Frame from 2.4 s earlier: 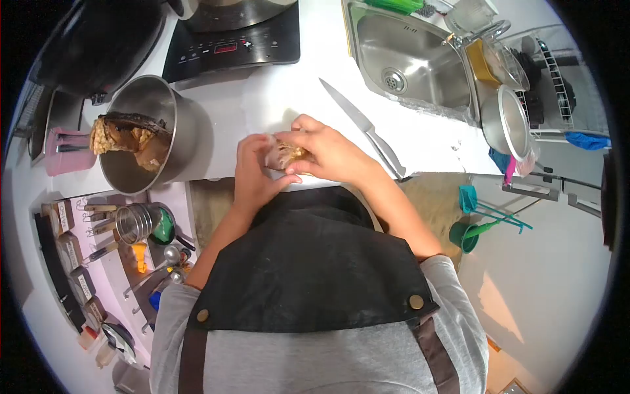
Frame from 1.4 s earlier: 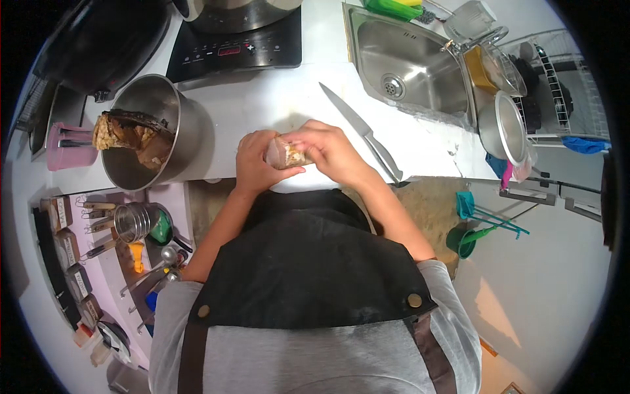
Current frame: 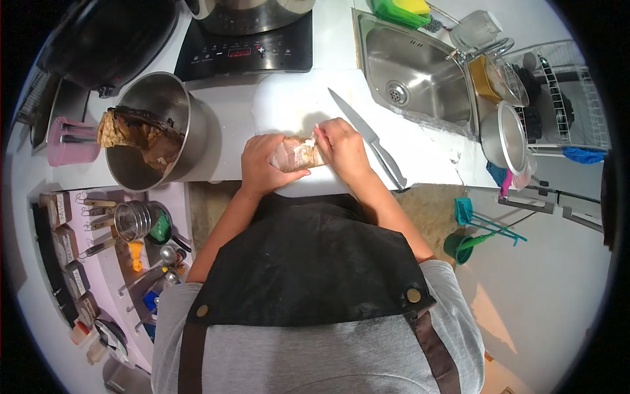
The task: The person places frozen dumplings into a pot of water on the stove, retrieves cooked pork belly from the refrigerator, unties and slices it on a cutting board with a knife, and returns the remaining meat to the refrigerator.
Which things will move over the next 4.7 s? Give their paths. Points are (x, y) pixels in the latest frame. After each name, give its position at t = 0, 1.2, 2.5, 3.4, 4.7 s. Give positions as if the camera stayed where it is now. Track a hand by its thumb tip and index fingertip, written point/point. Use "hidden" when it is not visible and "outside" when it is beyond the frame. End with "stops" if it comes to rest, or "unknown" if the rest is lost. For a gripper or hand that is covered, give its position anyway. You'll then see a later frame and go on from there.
steel kitchen knife: (368, 135) (368, 135) (368, 135) (352, 164) (344, 157)
wedge of cooked pork belly: (296, 155) (296, 151) (305, 145) stops
left hand: (303, 173)/(284, 140) (306, 168)/(297, 141) (323, 149)/(316, 121) (315, 148)/(316, 136) (312, 146)/(312, 136)
right hand: (316, 133)/(323, 131) (473, 157)/(476, 151) (467, 190)/(467, 190) (370, 195)/(381, 189) (365, 187)/(376, 182)

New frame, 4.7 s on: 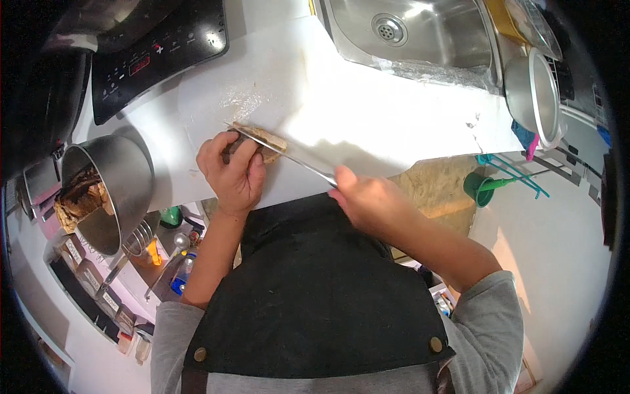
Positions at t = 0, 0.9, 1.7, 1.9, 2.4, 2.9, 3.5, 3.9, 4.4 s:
steel kitchen knife: (300, 164) (307, 163) (313, 169) (305, 165) (296, 157) (301, 159) (336, 152) (415, 161) (407, 179)
wedge of cooked pork belly: (256, 146) (256, 147) (254, 146) (253, 145) (253, 145) (256, 146) (254, 147) (269, 152) (269, 152)
browned pork belly end slice: hidden hidden (266, 130) (266, 130) (266, 130) (270, 125) (289, 98) (301, 90) (315, 81)
left hand: (255, 156)/(252, 143) (256, 157)/(254, 144) (257, 158)/(254, 145) (256, 157)/(254, 144) (259, 157)/(256, 145) (260, 158)/(255, 145) (254, 157)/(244, 142) (297, 127)/(309, 108) (303, 79)/(304, 61)
right hand: (337, 196)/(351, 188) (334, 190)/(345, 181) (344, 203)/(358, 193) (339, 198)/(352, 187) (325, 185)/(341, 177) (326, 182)/(339, 176) (364, 185)/(372, 180) (417, 195)/(417, 199) (406, 207)/(409, 211)

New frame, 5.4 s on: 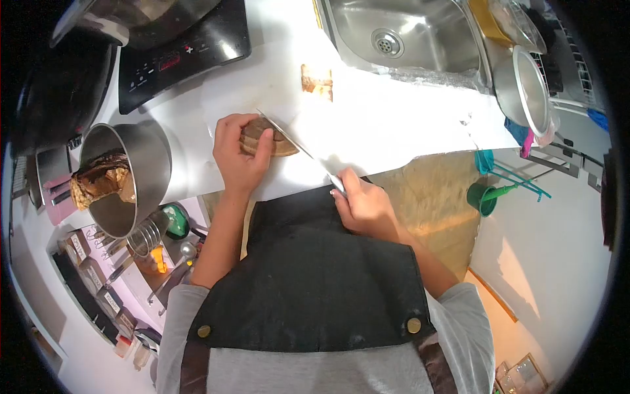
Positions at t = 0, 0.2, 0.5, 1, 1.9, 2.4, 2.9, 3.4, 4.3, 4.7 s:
steel kitchen knife: (313, 160) (325, 149) (339, 143) (338, 148) (323, 176) (324, 179) (301, 158) (297, 156) (309, 159) (312, 160)
left hand: (269, 132)/(255, 118) (280, 139)/(250, 114) (285, 136)/(230, 107) (274, 148)/(240, 117) (274, 138)/(258, 124) stops
right hand: (339, 194)/(345, 183) (346, 188)/(353, 175) (355, 177)/(364, 168) (356, 180)/(363, 166) (358, 210)/(368, 202) (353, 214)/(367, 207) (334, 191)/(346, 186) (331, 190)/(344, 185) (336, 187)/(347, 183) (339, 188)/(351, 184)

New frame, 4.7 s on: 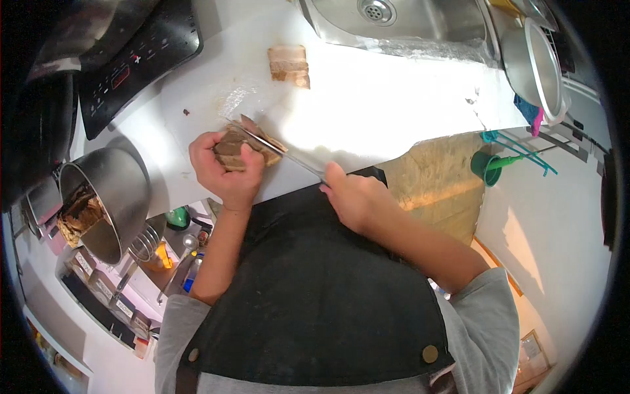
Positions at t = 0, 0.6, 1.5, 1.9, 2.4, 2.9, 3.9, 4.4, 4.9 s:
steel kitchen knife: (293, 160) (300, 161) (370, 173) (372, 168) (307, 183) (305, 182) (300, 177) (280, 162) (286, 165)
pink pork belly slice: (262, 133) (262, 133) (265, 126) (239, 84) stops
left hand: (245, 146)/(221, 135) (245, 144)/(221, 134) (253, 107)/(237, 95) (214, 85)/(202, 76) (237, 147)/(223, 137) stops
right hand: (326, 189)/(340, 183) (326, 186)/(337, 181) (391, 212)/(399, 203) (386, 207)/(397, 202) (337, 214)/(351, 206) (341, 214)/(356, 208) (329, 210)/(345, 202) (316, 195)/(332, 190) (314, 196)/(330, 188)

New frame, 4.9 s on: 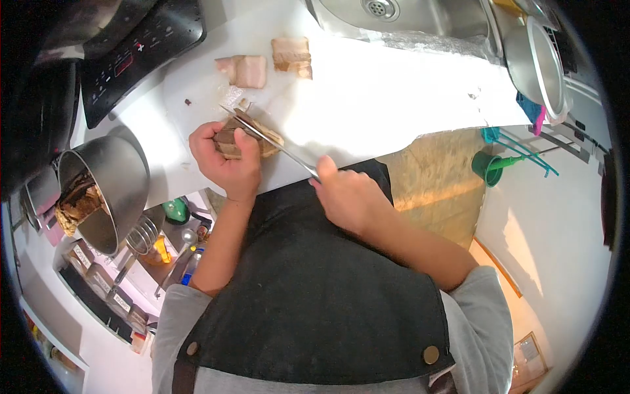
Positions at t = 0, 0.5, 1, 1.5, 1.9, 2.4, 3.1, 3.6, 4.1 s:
steel kitchen knife: (287, 154) (297, 159) (300, 157) (284, 145) (318, 163) (412, 153) (427, 151) (368, 121) (350, 83)
wedge of cooked pork belly: (244, 138) (244, 139) (247, 141) (246, 141) (244, 140) (255, 151) (255, 151) (250, 150) (53, 216)
pink pork belly slice: hidden (269, 125) (269, 125) (269, 125) (269, 125) (307, 105) (345, 88) (341, 77) (341, 77)
left hand: (238, 130)/(221, 125) (238, 130)/(221, 126) (238, 131)/(222, 127) (240, 132)/(223, 128) (237, 130)/(217, 125) (291, 128)/(294, 107) (354, 80)/(349, 55) (245, 166)/(250, 142) (64, 230)/(40, 223)
right hand: (315, 185)/(332, 178) (321, 187)/(336, 182) (325, 183)/(336, 178) (316, 176)/(327, 169) (353, 196)/(362, 190) (417, 196)/(423, 194) (422, 190)/(427, 190) (387, 169)/(389, 155) (368, 132)/(369, 129)

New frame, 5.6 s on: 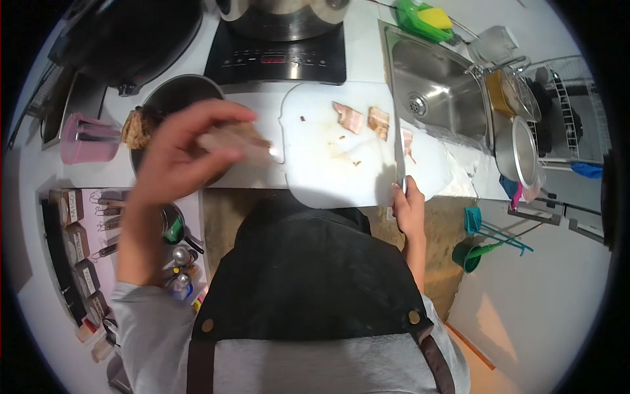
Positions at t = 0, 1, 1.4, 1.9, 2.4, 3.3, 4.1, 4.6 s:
steel kitchen knife: (400, 158) (383, 180) (346, 184) (352, 194) (348, 200) (338, 183) (364, 193) (366, 194)
small thin piece of pork belly: (238, 144) (317, 155) (328, 167) (340, 166) (342, 166) (339, 161) (360, 164) (365, 161)
left hand: (240, 163)/(255, 127) (328, 166)/(321, 150) (330, 166)/(324, 157) (338, 158)/(331, 155) (337, 156)/(329, 154) (335, 156)/(328, 155) (354, 159)/(350, 155) (366, 158)/(358, 154)
right hand: (397, 187)/(398, 189) (382, 213)/(384, 206) (348, 219)/(356, 207) (358, 223)/(367, 222) (360, 236)/(369, 236) (347, 221)/(357, 221) (367, 225)/(375, 225) (368, 226)/(375, 228)

